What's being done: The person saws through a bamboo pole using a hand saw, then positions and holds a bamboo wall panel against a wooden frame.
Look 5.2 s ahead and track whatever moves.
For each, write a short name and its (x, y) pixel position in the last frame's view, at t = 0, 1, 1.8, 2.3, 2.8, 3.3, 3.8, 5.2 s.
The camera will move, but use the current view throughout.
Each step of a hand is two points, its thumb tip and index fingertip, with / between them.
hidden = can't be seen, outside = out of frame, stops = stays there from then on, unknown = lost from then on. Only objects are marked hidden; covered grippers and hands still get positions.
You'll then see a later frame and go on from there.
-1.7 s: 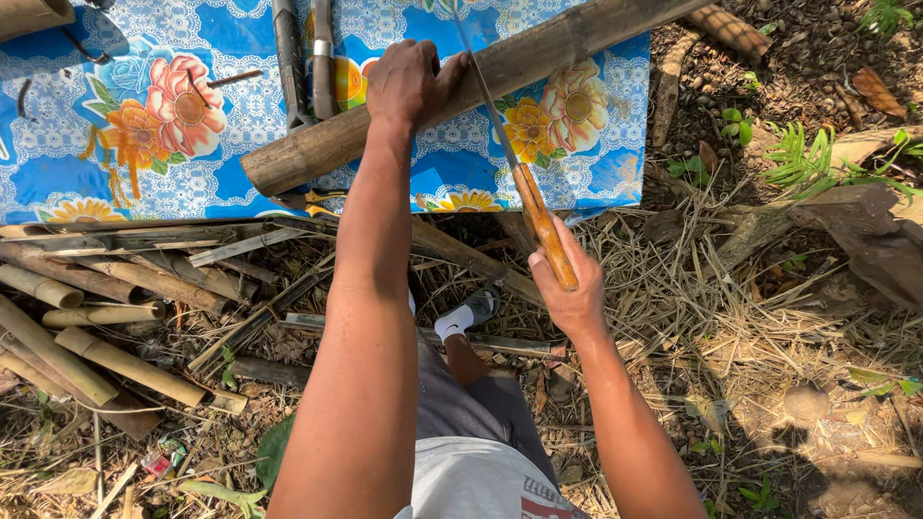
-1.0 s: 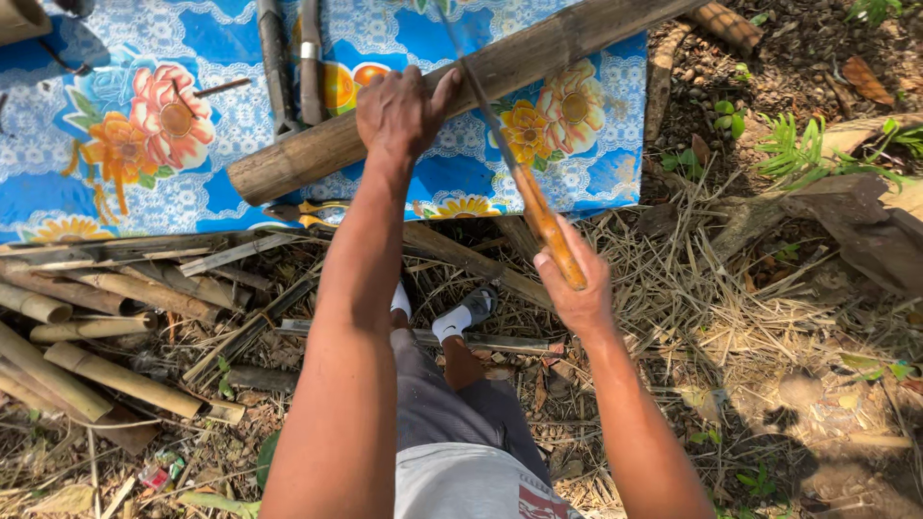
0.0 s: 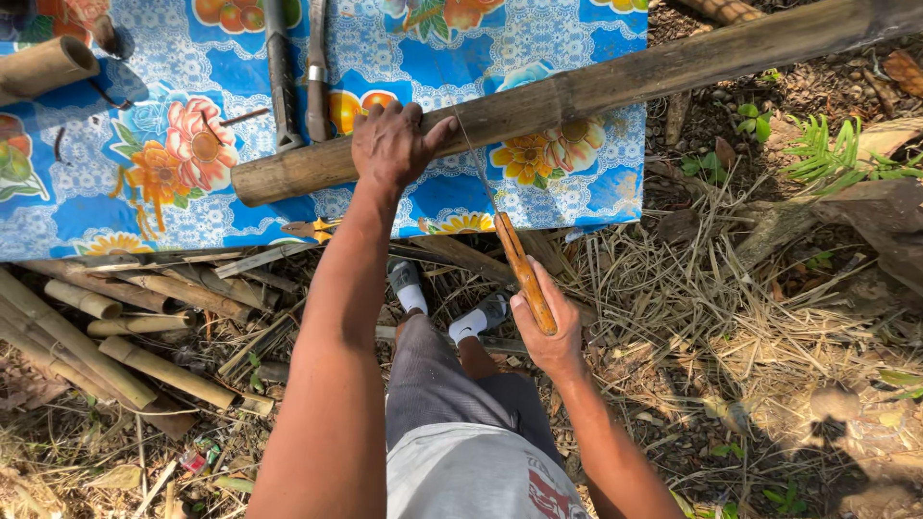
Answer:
hand saw with wooden handle: (490, 195) (508, 263) (484, 215) (495, 255) (508, 284) (506, 279) (508, 286) (507, 279)
long bamboo pole: (526, 110) (519, 108) (516, 111) (512, 112) (518, 114) (508, 112) stops
left hand: (455, 124)/(416, 127) (447, 118)/(412, 124) (449, 120)/(414, 127) (450, 139)/(411, 130) (434, 161)/(413, 129) (431, 157)/(411, 127) (432, 159)/(411, 127) (433, 151)/(412, 121)
right hand: (517, 301)/(532, 261) (543, 418)/(563, 382) (507, 336)/(527, 298) (522, 385)/(542, 350) (533, 409)/(553, 372) stops

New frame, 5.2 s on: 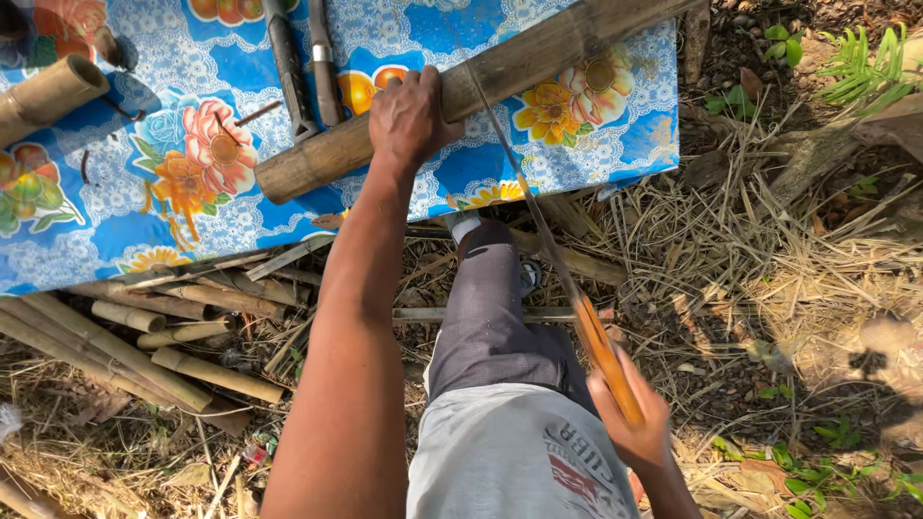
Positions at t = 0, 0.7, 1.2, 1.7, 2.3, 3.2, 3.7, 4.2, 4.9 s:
hand saw with wooden handle: (548, 242) (547, 212) (563, 252) (553, 225) (559, 243) (524, 154) (577, 258) (544, 185) (567, 242)
left hand: (454, 118)/(430, 89) (456, 118)/(428, 83) (455, 122)/(426, 82) (456, 117)/(430, 85) (465, 124)/(438, 90) (466, 136)/(441, 100) (474, 145)/(443, 109) (470, 136)/(443, 101) (470, 138)/(442, 106)
right hand: (588, 369)/(609, 330) (598, 354)/(613, 313) (614, 394)/(630, 351) (603, 368)/(621, 325) (609, 377)/(628, 337) (579, 286)/(594, 246) (633, 388)/(640, 356) (600, 326)/(614, 287) (631, 385)/(644, 344)

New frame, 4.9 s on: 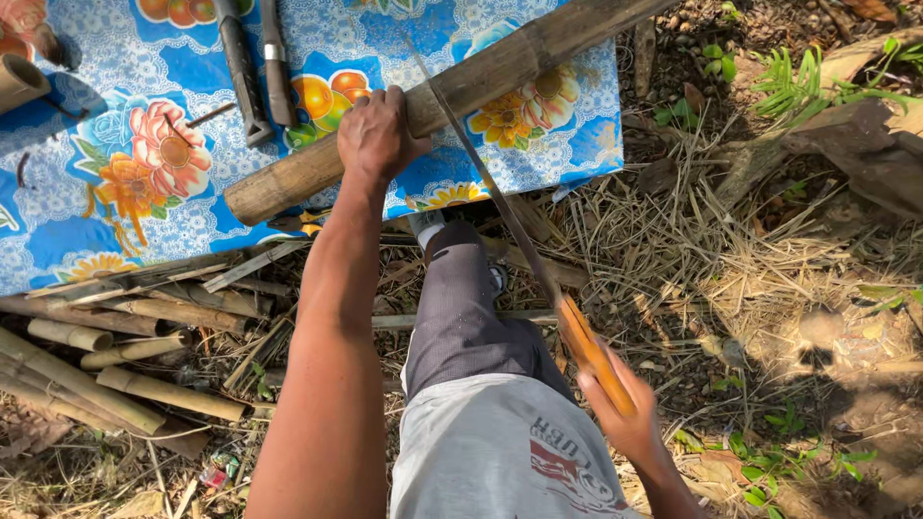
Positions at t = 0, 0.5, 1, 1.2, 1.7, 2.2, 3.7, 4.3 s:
hand saw with wooden handle: (519, 238) (480, 165) (476, 152) (507, 218) (468, 147) (482, 159) (560, 197) (561, 209)
long bamboo pole: (490, 74) (490, 71) (493, 72) (489, 72) (489, 69) (490, 64) (488, 121) (573, 92)
left hand: (425, 139)/(396, 108) (424, 133)/(396, 101) (422, 132)/(397, 105) (423, 137)/(395, 105) (420, 132)/(395, 100) (422, 132)/(395, 101) (494, 140)/(481, 116) (498, 140)/(478, 99)
right hand: (581, 372)/(593, 332) (529, 288)/(543, 249) (516, 262)/(528, 223) (558, 341)/(571, 301) (512, 250)/(525, 211) (539, 281)/(550, 245) (577, 303)/(588, 277) (590, 342)/(602, 310)

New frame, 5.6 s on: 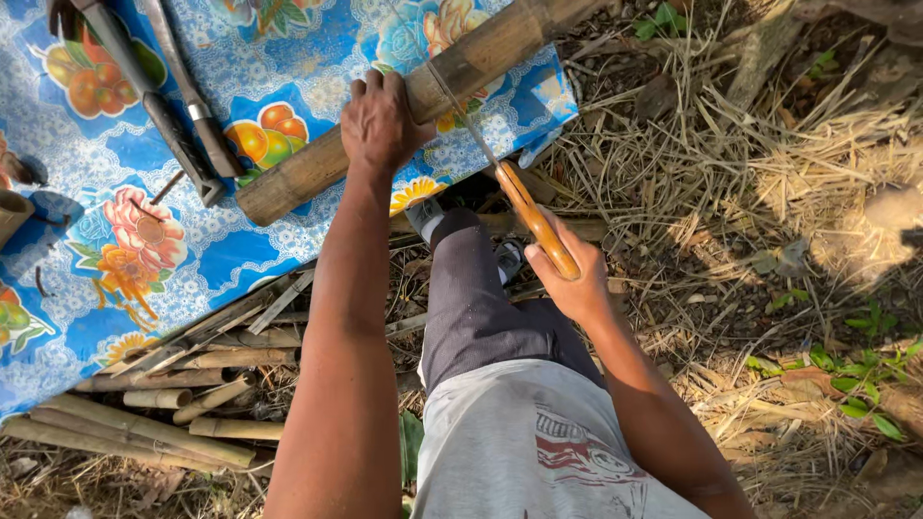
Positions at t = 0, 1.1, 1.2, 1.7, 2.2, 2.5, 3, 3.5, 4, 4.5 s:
hand saw with wooden handle: (483, 147) (532, 226) (534, 229) (538, 236) (543, 244) (491, 163) (485, 131) (477, 138) (524, 193) (541, 227)
right hand: (530, 251)/(540, 208) (597, 366)/(608, 325) (595, 356)/(606, 317) (599, 369)/(600, 339) (595, 366)/(607, 322) (539, 273)/(551, 234) (530, 241)/(542, 200) (527, 239)/(537, 198) (592, 335)/(602, 301) (603, 360)/(613, 333)

